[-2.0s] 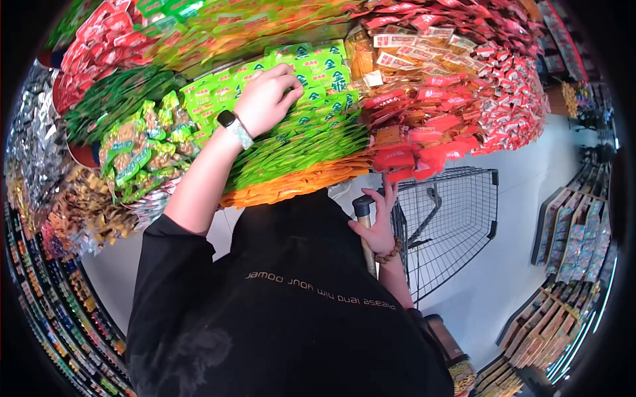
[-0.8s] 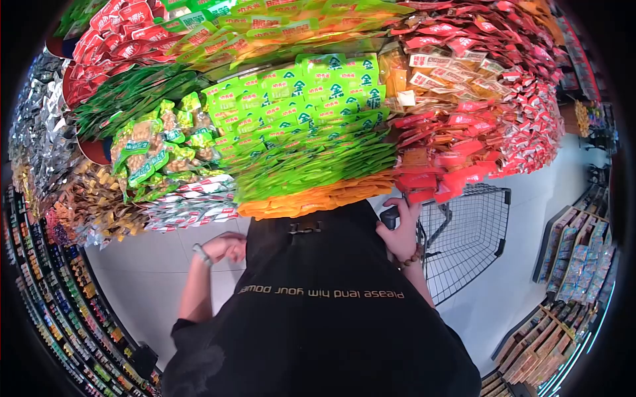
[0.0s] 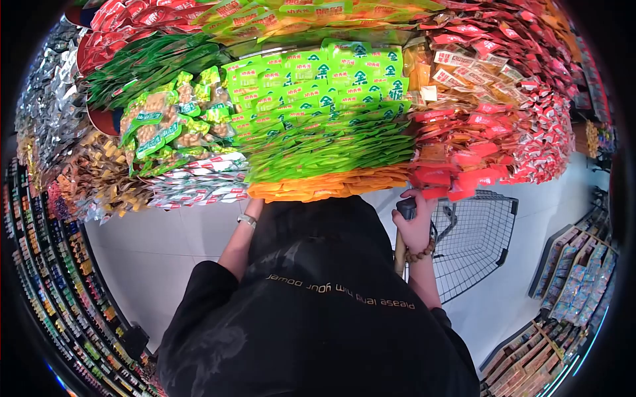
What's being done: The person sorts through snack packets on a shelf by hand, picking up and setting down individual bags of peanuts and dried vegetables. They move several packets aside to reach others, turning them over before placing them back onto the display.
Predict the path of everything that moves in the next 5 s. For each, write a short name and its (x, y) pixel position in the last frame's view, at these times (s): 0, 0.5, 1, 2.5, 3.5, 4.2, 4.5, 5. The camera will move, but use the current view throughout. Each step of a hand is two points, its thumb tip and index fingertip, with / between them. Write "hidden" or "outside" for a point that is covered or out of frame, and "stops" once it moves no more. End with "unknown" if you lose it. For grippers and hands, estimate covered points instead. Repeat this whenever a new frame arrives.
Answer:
left hand: (264, 183)/(271, 185) (253, 195)/(260, 198) (242, 139)/(249, 130) (287, 78)/(293, 60) (239, 73)/(243, 72) (232, 71)/(239, 60) (247, 70)/(257, 57) (275, 72)/(278, 67)
right hand: (393, 214)/(403, 198) (395, 208)/(407, 193) (459, 201)/(449, 208) (351, 61)/(348, 49) (372, 69)/(369, 62) (379, 90)/(359, 73) (355, 98)/(342, 76) (339, 122)/(333, 104)

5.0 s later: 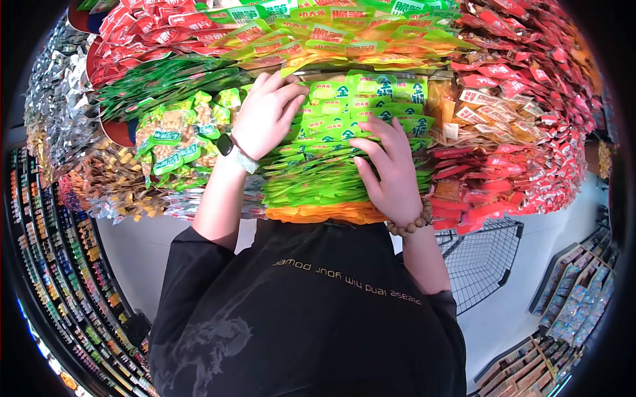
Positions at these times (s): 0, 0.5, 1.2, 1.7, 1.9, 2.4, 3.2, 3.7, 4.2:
left hand: (297, 99)/(301, 93) (325, 106)/(332, 83) (285, 110)/(298, 87) (291, 100)/(311, 86) (325, 99)/(340, 78) (367, 100)/(372, 78) (359, 99)/(367, 96) (339, 103)/(357, 74) (295, 118)/(299, 103)
right hand: (360, 159)/(356, 143) (358, 158)/(355, 143) (358, 160)/(357, 146) (359, 162)/(358, 150) (359, 163)/(357, 151) (359, 163)/(359, 149) (360, 162)/(360, 147) (359, 121)/(375, 86) (352, 119)/(367, 95)

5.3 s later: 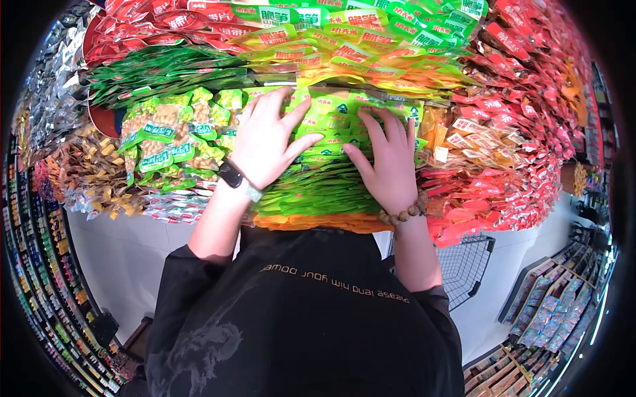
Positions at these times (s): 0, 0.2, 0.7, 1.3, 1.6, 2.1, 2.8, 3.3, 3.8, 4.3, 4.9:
stack of orange snack packets: (328, 222) (328, 222) (328, 222) (328, 222) (328, 222) (328, 222) (328, 222) (334, 225) (333, 223) (336, 200) (333, 207)
left hand: (318, 138)/(305, 100) (295, 135)/(276, 104) (289, 123)/(280, 107) (226, 133)/(229, 121) (251, 134)/(258, 99) (267, 142)/(277, 117) (288, 198)/(254, 162) (262, 231)/(258, 238) (289, 221)/(313, 213) (295, 191)/(319, 179) (288, 217)/(309, 211)
right hand: (345, 147)/(363, 115) (358, 155)/(371, 123) (366, 203)/(367, 185) (362, 234)/(361, 228) (366, 244)/(366, 240) (385, 255)/(383, 250) (372, 228)/(357, 229) (373, 218)/(360, 209) (372, 218)/(360, 203) (380, 192)/(364, 179) (370, 206)/(362, 190)

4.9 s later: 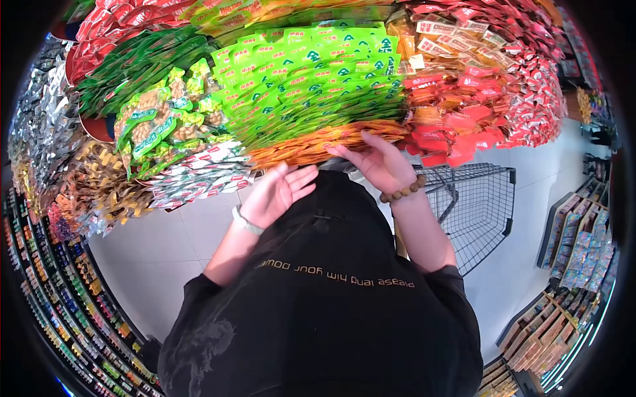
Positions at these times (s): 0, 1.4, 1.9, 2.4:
stack of orange snack packets: (324, 144) (336, 143) (341, 147) (343, 144)
left hand: (280, 163)/(304, 159) (307, 164)/(296, 109) (318, 171)/(306, 124) (318, 164)/(306, 117)
right hand: (362, 134)/(352, 123) (348, 166)/(353, 162) (353, 176)/(358, 169) (370, 157)/(370, 167)

